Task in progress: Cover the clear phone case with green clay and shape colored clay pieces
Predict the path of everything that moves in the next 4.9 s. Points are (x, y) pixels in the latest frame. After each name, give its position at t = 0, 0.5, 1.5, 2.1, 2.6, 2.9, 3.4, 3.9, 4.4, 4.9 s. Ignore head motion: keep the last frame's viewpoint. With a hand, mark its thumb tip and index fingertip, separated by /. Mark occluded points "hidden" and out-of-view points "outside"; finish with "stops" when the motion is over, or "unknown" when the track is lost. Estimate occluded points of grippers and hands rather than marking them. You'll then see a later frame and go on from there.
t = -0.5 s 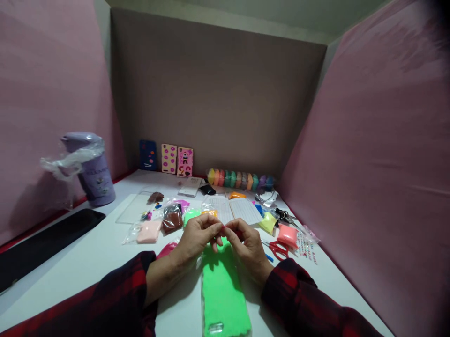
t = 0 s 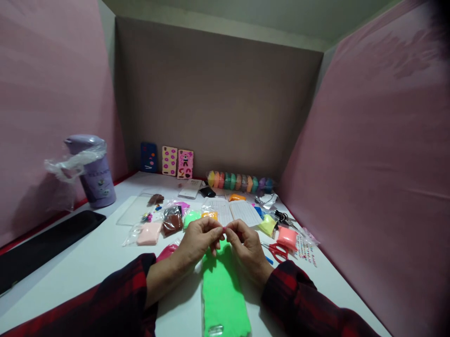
right hand: (226, 230)/(226, 237) (226, 230)/(227, 238) (228, 228)/(227, 234) (229, 227)/(229, 235) (230, 228)/(229, 234) (229, 229)/(228, 235) (232, 233)/(225, 230) (230, 237)/(220, 230) (230, 238)/(220, 228) (227, 233)/(227, 238)

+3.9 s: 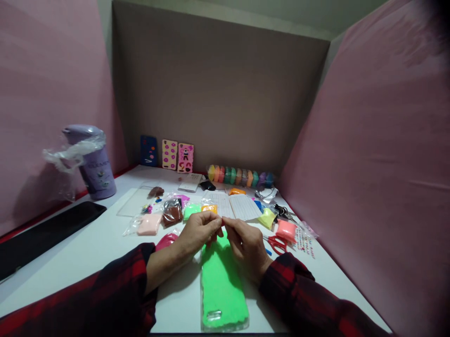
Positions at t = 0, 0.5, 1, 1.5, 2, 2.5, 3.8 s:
right hand: (229, 229)/(219, 221) (229, 229)/(219, 220) (226, 224)/(226, 230) (225, 225)/(226, 231) (225, 226)/(225, 228) (226, 225)/(226, 221) (226, 225)/(224, 226)

